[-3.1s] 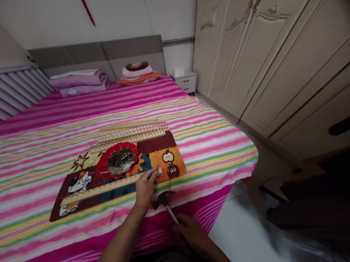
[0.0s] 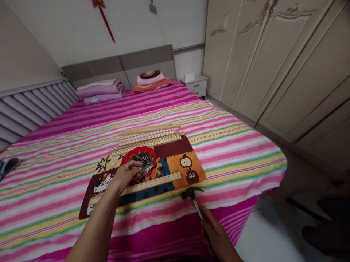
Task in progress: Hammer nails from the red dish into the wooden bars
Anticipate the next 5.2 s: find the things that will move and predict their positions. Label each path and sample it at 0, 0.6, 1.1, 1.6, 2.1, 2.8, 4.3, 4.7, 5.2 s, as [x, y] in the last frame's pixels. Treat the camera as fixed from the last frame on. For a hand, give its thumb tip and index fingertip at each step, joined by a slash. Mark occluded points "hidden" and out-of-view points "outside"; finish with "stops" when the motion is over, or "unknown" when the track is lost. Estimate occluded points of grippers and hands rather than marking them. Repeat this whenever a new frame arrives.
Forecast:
claw hammer: hidden hidden [195, 202] [195, 202] [195, 203] [182, 181] [192, 203] stops
metal nail: [141, 167] [169, 176] [171, 176] [172, 176] [172, 176] [173, 178] hidden hidden hidden
metal nail: hidden hidden hidden hidden hidden hidden [137, 168] [150, 175] [165, 178]
left hand: [143, 168]/[143, 167] [172, 176]/[169, 174] [172, 176]/[171, 176] [171, 176]/[171, 175] [172, 177]/[172, 176] [173, 178]/[175, 178] [141, 168]/[137, 169] [151, 177]/[150, 173] [167, 179]/[164, 177]

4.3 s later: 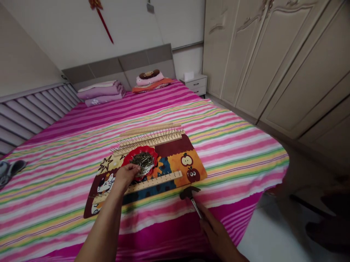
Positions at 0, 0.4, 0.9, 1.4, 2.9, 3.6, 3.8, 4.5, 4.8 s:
metal nail: [139, 167] [152, 174] [167, 177] [168, 177] hidden hidden hidden hidden hidden
metal nail: hidden hidden hidden hidden hidden hidden [140, 168] [162, 179] [164, 179]
left hand: [143, 167]/[139, 169] [153, 176]/[152, 172] [169, 178]/[166, 176] [169, 176]/[168, 177] [155, 177]/[157, 175] [142, 171]/[142, 173] [141, 167]/[140, 171] [164, 178]/[162, 179] [165, 179]/[164, 180]

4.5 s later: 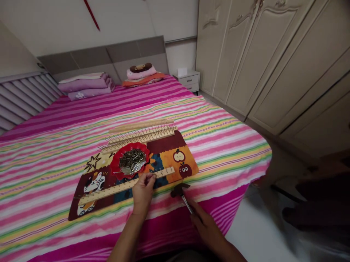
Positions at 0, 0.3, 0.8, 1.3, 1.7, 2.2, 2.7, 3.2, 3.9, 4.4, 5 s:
claw hammer: [184, 198] [184, 197] [178, 188] [164, 181] [182, 199] [183, 200] [183, 201] [183, 201] [183, 201] [184, 201] [170, 188]
metal nail: hidden hidden hidden hidden hidden hidden hidden [128, 173] [150, 176] [152, 176] [153, 177]
left hand: [155, 175]/[154, 176] [157, 175]/[156, 177] [157, 177]/[158, 176] [157, 178]/[159, 177] [151, 179]/[154, 177] [120, 174]/[122, 173] [120, 171]/[119, 175] [131, 174]/[129, 172] [150, 176]/[150, 175] [151, 177]/[151, 176] [153, 178]/[154, 176]
right hand: [192, 214]/[185, 197] [191, 214]/[185, 196] [187, 209]/[180, 190] [175, 200]/[165, 182] [190, 215]/[184, 200] [190, 216]/[184, 200] [191, 216]/[184, 201] [189, 216]/[184, 200] [191, 216]/[184, 200] [191, 216]/[184, 199] [179, 207]/[171, 188]

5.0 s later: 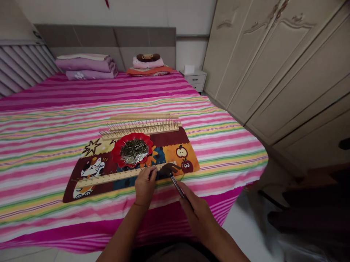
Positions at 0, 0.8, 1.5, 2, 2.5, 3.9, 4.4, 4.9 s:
claw hammer: [174, 180] [177, 192] [177, 198] [178, 198] [178, 199] [159, 175] [176, 199] [176, 198]
metal nail: hidden hidden hidden [139, 167] [148, 168] [151, 170] hidden hidden
left hand: [155, 169]/[156, 168] [145, 172]/[148, 169] [125, 158]/[127, 159] [142, 167]/[140, 168] [149, 168]/[147, 168] [150, 171]/[153, 170] [129, 163]/[130, 162] [129, 160]/[125, 161]
right hand: [182, 200]/[176, 180] [186, 210]/[178, 193] [184, 212]/[178, 198] [185, 213]/[179, 197] [185, 213]/[179, 198] [169, 193]/[160, 174] [185, 214]/[179, 200] [182, 212]/[177, 198]

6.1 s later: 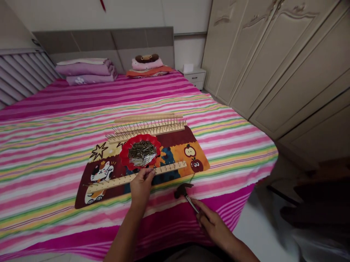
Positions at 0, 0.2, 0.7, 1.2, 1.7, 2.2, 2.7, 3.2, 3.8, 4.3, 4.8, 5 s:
claw hammer: [188, 198] [187, 198] [188, 199] [172, 176] [171, 178] [187, 201] [187, 199] [186, 198] [186, 199] [186, 200] [183, 199] [173, 183]
metal nail: hidden hidden hidden hidden hidden hidden hidden [134, 156] [140, 175] [148, 173] stops
left hand: [154, 171]/[153, 171] [154, 171]/[153, 171] [154, 171]/[154, 171] [155, 173]/[157, 172] [155, 173]/[158, 173] [137, 163]/[139, 162] [140, 164]/[141, 166] [137, 157]/[135, 157] [142, 174]/[140, 174] [148, 173]/[148, 173] [150, 174]/[150, 172] [150, 174]/[151, 173]
right hand: [197, 214]/[189, 199] [197, 214]/[189, 199] [196, 215]/[189, 200] [183, 197]/[174, 177] [181, 197]/[172, 178] [196, 217]/[189, 202] [195, 215]/[188, 200] [196, 214]/[189, 200] [194, 215]/[189, 200] [193, 216]/[188, 201] [194, 219]/[185, 200] [184, 205]/[175, 185]

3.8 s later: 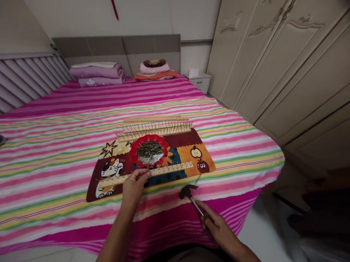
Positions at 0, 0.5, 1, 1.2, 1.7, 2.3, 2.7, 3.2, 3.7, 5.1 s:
claw hammer: [192, 199] [192, 200] [190, 198] [182, 181] [170, 177] [191, 198] [190, 198] [190, 199] [190, 199] [187, 201]
metal nail: [149, 172] [156, 171] [158, 170] [159, 171] [158, 172] hidden hidden hidden hidden hidden
left hand: [151, 171]/[149, 171] [157, 171]/[156, 171] [158, 172]/[158, 171] [158, 173]/[159, 171] [158, 174]/[160, 172] [145, 158]/[147, 158] [147, 154]/[148, 157] [150, 173]/[148, 173] [152, 172]/[151, 173] [142, 161]/[144, 160]
right hand: [200, 214]/[194, 200] [199, 215]/[194, 201] [201, 217]/[192, 199] [193, 202]/[184, 183] [181, 195]/[171, 177] [199, 214]/[193, 199] [199, 213]/[191, 199] [198, 214]/[192, 199] [199, 213]/[192, 199] [196, 214]/[188, 200]

